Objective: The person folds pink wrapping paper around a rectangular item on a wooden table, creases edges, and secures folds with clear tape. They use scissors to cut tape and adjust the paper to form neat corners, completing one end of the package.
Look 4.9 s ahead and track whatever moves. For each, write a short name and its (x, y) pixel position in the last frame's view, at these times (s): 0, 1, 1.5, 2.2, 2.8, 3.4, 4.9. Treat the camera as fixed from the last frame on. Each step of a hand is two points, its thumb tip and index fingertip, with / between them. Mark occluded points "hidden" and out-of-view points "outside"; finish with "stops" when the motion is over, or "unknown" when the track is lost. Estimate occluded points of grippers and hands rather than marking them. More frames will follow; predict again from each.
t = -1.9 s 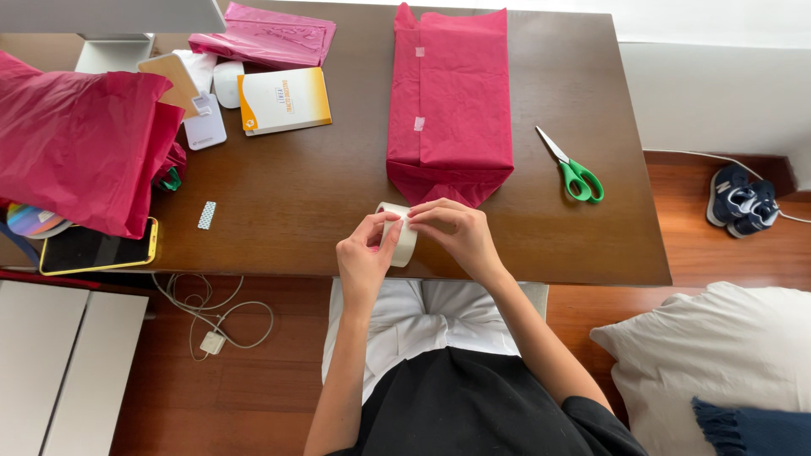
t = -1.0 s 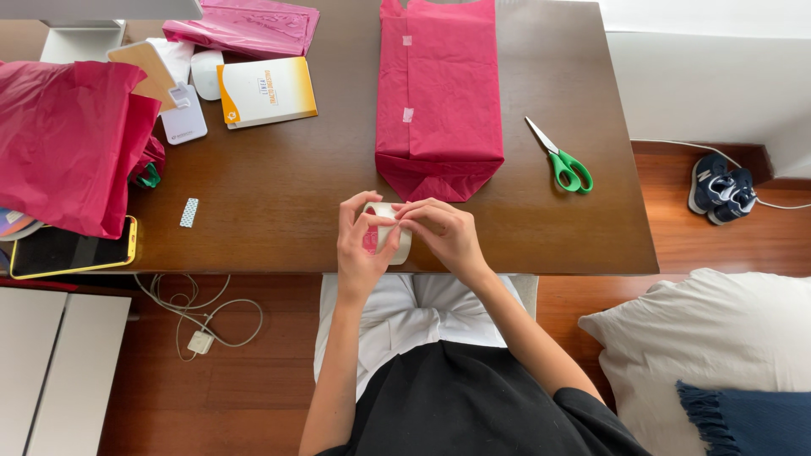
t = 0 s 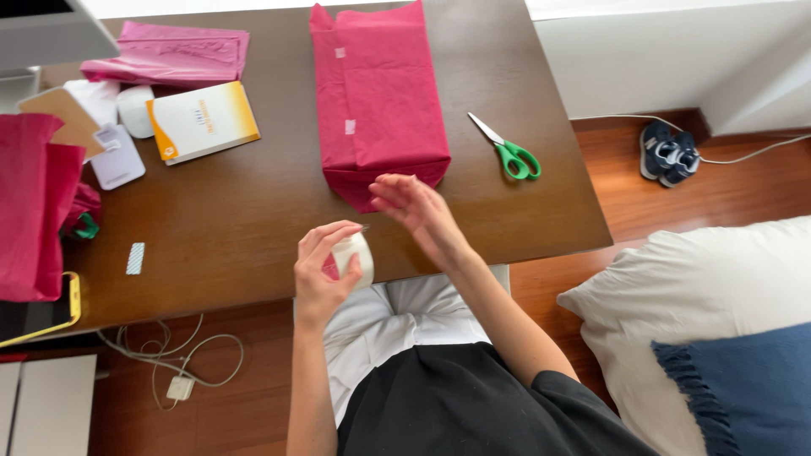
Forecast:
roll of clear tape: (347, 260) (341, 259) (342, 262) (341, 262) (342, 262) (343, 263) (248, 225)
green-handled scissors: (506, 149) (441, 231) (404, 233) (402, 231) (401, 232) (400, 225) (515, 163)
left hand: (357, 257)/(355, 230) (349, 248)/(346, 230) (349, 249)/(346, 231) (349, 250)/(346, 232) (350, 250)/(347, 232) (350, 252)/(344, 227) (293, 209)/(278, 141)
right hand: (411, 183)/(391, 182) (462, 256)/(440, 217) (427, 260)/(397, 223) (427, 255)/(398, 224) (424, 259)/(395, 222) (421, 248)/(395, 215) (522, 182)/(532, 172)

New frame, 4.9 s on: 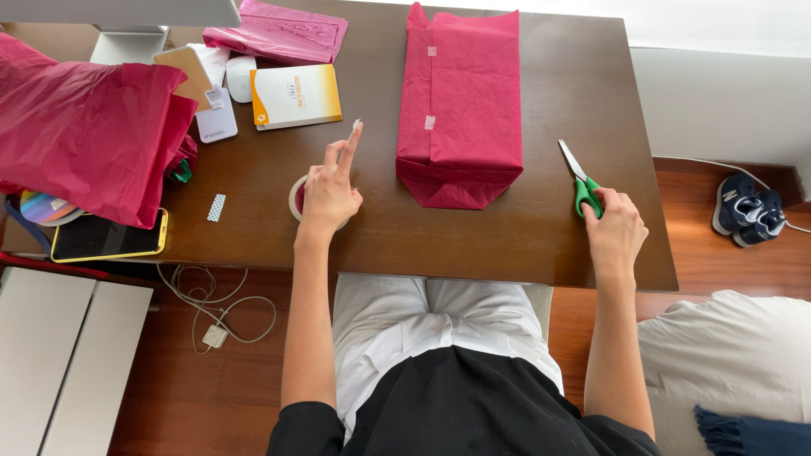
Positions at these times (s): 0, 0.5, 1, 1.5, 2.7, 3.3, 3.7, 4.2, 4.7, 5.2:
small strip of clear tape: (357, 124) (399, 167) (443, 213) (440, 219) (493, 165) (480, 137) (478, 135) (487, 118) (482, 124) (474, 127)
left hand: (356, 193)/(358, 126) (379, 200)/(385, 164) (407, 224)/(435, 215) (398, 222)/(432, 215) (433, 204)/(450, 187) (442, 176)/(443, 168) (450, 171)/(456, 144) (448, 159)/(455, 145) (441, 170)/(452, 153) (446, 164)/(449, 144)
right hand: (586, 204)/(598, 195) (518, 205)/(519, 190) (454, 228)/(445, 220) (448, 230)/(445, 217) (463, 217)/(502, 170) (467, 180)/(490, 144) (469, 173)/(490, 140) (462, 168)/(499, 126) (464, 167)/(494, 130) (466, 167)/(487, 133)

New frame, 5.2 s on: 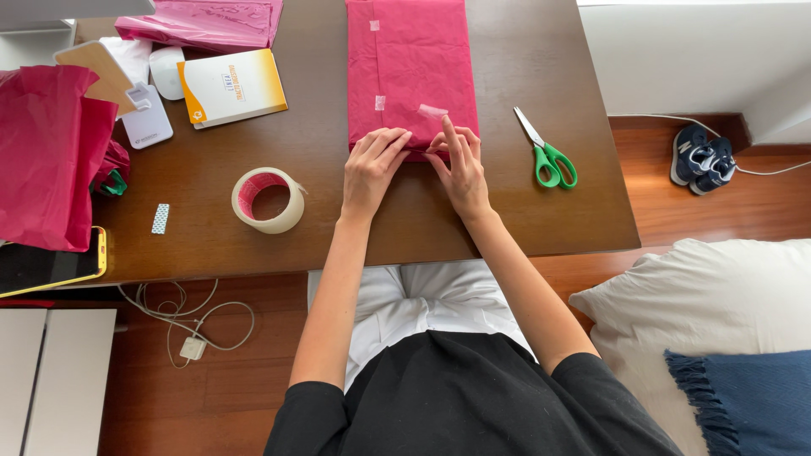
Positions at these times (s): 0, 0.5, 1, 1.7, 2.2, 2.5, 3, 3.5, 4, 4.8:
small strip of clear tape: (432, 111) (430, 109) (406, 156) hidden hidden hidden hidden (420, 151) stops
left hand: (406, 153)/(407, 131) (409, 147)/(407, 136) (404, 146)/(406, 134) (404, 146)/(407, 133) (404, 146)/(407, 134) (403, 147)/(408, 135) (403, 147)/(406, 135) (407, 155)/(406, 133) (405, 148)/(406, 132) (383, 140)/(389, 119)
right hand: (428, 154)/(445, 117) (426, 148)/(442, 114) (420, 156)/(425, 152) (415, 155)/(426, 154) (421, 150)/(433, 149) (422, 148)/(434, 148) (414, 147)/(452, 115) (429, 143)/(473, 103) (429, 149)/(459, 111) (451, 144)/(481, 113)

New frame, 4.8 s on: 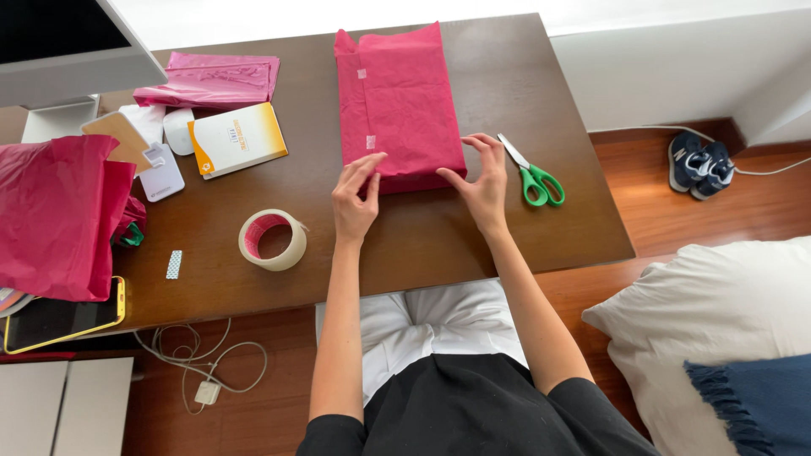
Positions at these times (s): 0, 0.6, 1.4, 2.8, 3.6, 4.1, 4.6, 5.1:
pink paper-wrapped package: (398, 111) (403, 129) (407, 185) (428, 143) (438, 125) (426, 192) (433, 204) (350, 73)
left hand: (375, 173)/(380, 153) (344, 176)/(349, 166) (333, 215)/(348, 204) (376, 196)/(342, 143) (390, 192)/(322, 131) (386, 228)/(359, 202) (385, 236)/(367, 211) (348, 81)/(265, 51)
right hand: (441, 170)/(466, 139) (464, 163)/(459, 152) (476, 227)/(469, 202) (466, 194)/(486, 153) (459, 163)/(480, 124) (477, 182)/(490, 151) (489, 194)/(495, 159) (430, 204)/(444, 160)

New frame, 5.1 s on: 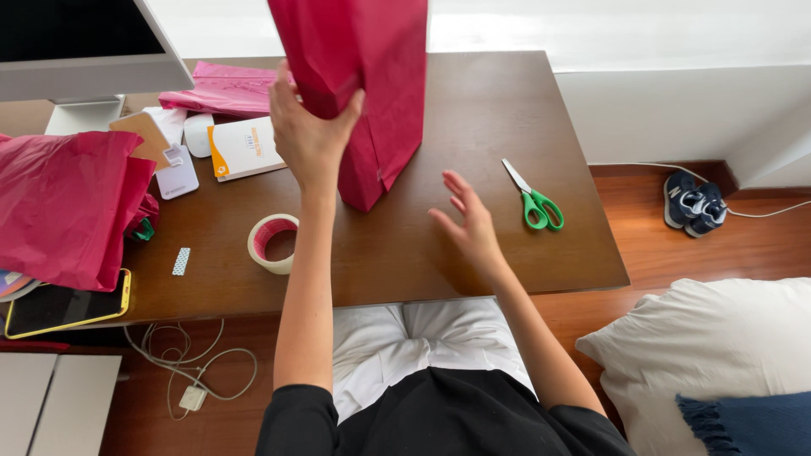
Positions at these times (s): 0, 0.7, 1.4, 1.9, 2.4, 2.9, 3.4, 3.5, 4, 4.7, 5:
pink paper-wrapped package: (365, 82) (336, 149) (415, 150) (424, 147) (409, 140) (417, 144) (425, 156) (425, 156) (420, 163) stops
left hand: (364, 90)/(287, 57) (341, 197)/(325, 199) (431, 282)/(443, 264) (362, 230)/(370, 190) (340, 214)/(330, 198) (356, 223)/(352, 217) (382, 262)/(371, 240) (381, 250)/(368, 227) (438, 251)/(450, 224) (437, 235)/(440, 227) (450, 241)/(456, 224)
right hand: (434, 213)/(450, 171) (420, 218)/(422, 189) (469, 163)/(475, 145) (437, 242)/(434, 209) (445, 232)/(442, 215) (446, 228)/(442, 208) (508, 200)/(515, 179) (513, 195)/(512, 181) (502, 206)/(505, 194) (494, 245)/(489, 223) (486, 231)/(485, 221)

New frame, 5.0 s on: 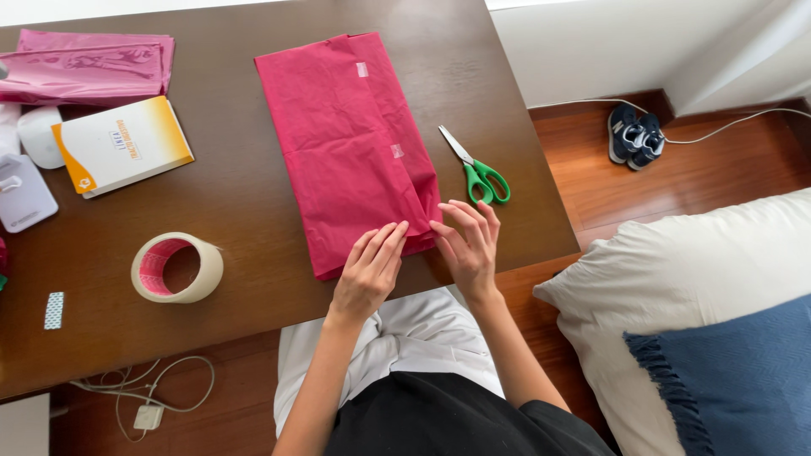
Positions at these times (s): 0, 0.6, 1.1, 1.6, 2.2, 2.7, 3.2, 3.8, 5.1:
left hand: (395, 250)/(400, 231) (403, 235)/(408, 218) (400, 226)/(399, 215) (384, 262)/(392, 241) (384, 223)/(382, 208) (380, 262)/(384, 236) (387, 286)/(376, 278) (350, 242)/(352, 269) (394, 273)/(383, 255)
right hand: (436, 232)/(433, 222) (450, 233)/(455, 217) (419, 231)/(417, 218) (424, 223)/(415, 211) (421, 215)/(419, 206) (414, 223)/(408, 207) (451, 189)/(420, 194) (405, 215)/(398, 202) (425, 196)/(411, 206)

